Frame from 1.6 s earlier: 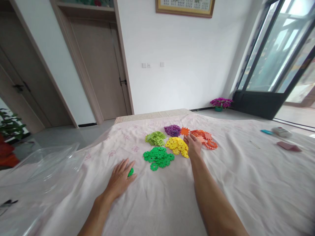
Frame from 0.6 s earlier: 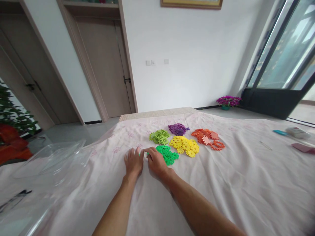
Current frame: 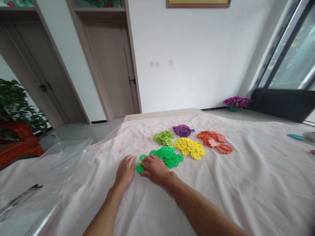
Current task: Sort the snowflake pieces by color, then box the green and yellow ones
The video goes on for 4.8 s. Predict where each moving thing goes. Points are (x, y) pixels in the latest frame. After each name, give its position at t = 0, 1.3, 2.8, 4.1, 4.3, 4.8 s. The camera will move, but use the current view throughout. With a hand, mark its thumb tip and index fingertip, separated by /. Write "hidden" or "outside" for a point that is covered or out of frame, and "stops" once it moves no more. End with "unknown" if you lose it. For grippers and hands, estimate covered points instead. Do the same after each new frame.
left hand: (133, 163)/(136, 157) (137, 163)/(137, 157) (135, 164)/(138, 157) (135, 163)/(138, 157) (139, 162)/(140, 156) (142, 158)/(142, 159)
right hand: (140, 175)/(141, 167) (142, 171)/(142, 163) (143, 171)/(143, 166) (188, 139)/(185, 137) (178, 141)/(175, 139) (178, 142)/(176, 140)

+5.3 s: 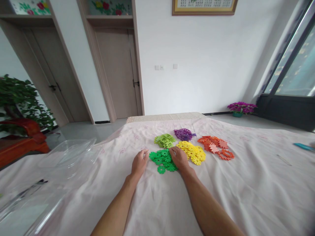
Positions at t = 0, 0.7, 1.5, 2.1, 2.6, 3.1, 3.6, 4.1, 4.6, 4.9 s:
left hand: (146, 154)/(147, 152) (161, 173)/(156, 153) (167, 176)/(162, 151) (167, 172)/(160, 150) (152, 153)/(146, 146) (152, 159)/(142, 152) (151, 167)/(143, 158) (151, 169)/(144, 159) (148, 173)/(143, 162) (147, 173)/(143, 162)
right hand: (171, 149)/(169, 153) (162, 151)/(160, 156) (165, 147)/(160, 148) (178, 144)/(169, 147) (179, 144)/(171, 150) (178, 143)/(171, 150) (175, 144)/(170, 151) (180, 152)/(175, 157) (183, 154)/(179, 159) (182, 153)/(180, 158)

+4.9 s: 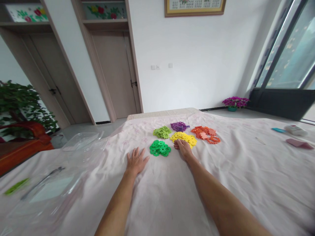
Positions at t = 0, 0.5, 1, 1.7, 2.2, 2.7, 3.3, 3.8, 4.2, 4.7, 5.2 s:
small clear plastic box: (82, 144) (82, 144) (82, 144) (82, 144) (82, 144) (83, 142) (94, 137) (134, 148) (140, 159) stops
clear lid with white label: (82, 140) (82, 140) (82, 140) (82, 140) (82, 140) (83, 139) (93, 133) (134, 145) (139, 155) stops
left hand: (148, 157)/(144, 150) (144, 157)/(142, 150) (142, 159)/(142, 153) (142, 159)/(143, 153) (117, 145)/(120, 140) (96, 149)/(92, 142) (96, 141)/(93, 136) (130, 144)/(128, 143) (133, 162)/(133, 153) (131, 152)/(133, 145) (130, 148)/(129, 146)
right hand: (176, 139)/(174, 144) (174, 144)/(172, 144) (174, 146)/(170, 145) (174, 146)/(170, 145) (174, 146)/(170, 145) (174, 146)/(170, 145) (173, 146)/(170, 145) (173, 147)/(170, 145) (173, 146)/(170, 145) (172, 146)/(168, 145) (159, 153)/(155, 146)

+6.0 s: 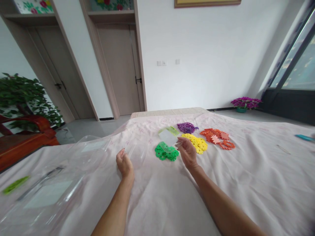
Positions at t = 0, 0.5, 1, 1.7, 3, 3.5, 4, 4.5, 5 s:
small clear plastic box: (135, 155) (142, 154) (143, 153) (144, 153) stops
clear lid with white label: (168, 137) (187, 137) stops
green snowflake piece: hidden hidden hidden (165, 146) (145, 151) stops
left hand: (125, 154)/(123, 149) (135, 150)/(131, 146) (135, 149)/(132, 145) (136, 148)/(135, 144) (140, 149)/(137, 143) stops
right hand: (179, 145)/(178, 140) (198, 147)/(198, 137) (179, 145)/(175, 141) (166, 146)/(168, 147) (159, 146)/(158, 146) (165, 138)/(165, 141) (158, 139)/(156, 141) (171, 153)/(172, 150) (166, 140)/(168, 141)

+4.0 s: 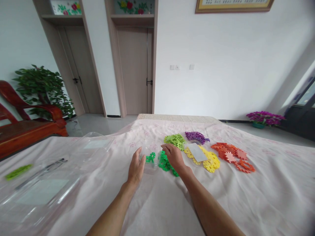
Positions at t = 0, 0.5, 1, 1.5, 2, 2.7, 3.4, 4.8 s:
green snowflake piece: hidden hidden hidden hidden (175, 158) (158, 150) hidden hidden
right hand: (164, 148)/(161, 149) (177, 165)/(178, 162) (172, 150)/(175, 151) (168, 150)/(167, 151) (178, 159)/(179, 158) (163, 150)/(161, 150) (163, 166)/(162, 161) (169, 158)/(171, 155)

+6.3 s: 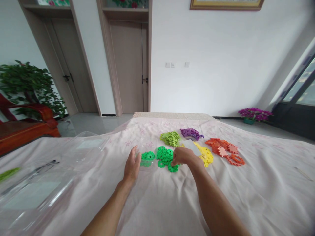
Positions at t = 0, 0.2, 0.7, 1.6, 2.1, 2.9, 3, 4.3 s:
green snowflake piece: hidden hidden (171, 166) (155, 149) hidden hidden hidden hidden
right hand: (174, 166)/(176, 162) (174, 170)/(174, 164) (173, 166)/(172, 161) (157, 149)/(156, 148) (170, 146)/(167, 145) (168, 145)/(168, 147) (164, 144)/(163, 146) (161, 150)/(162, 153)

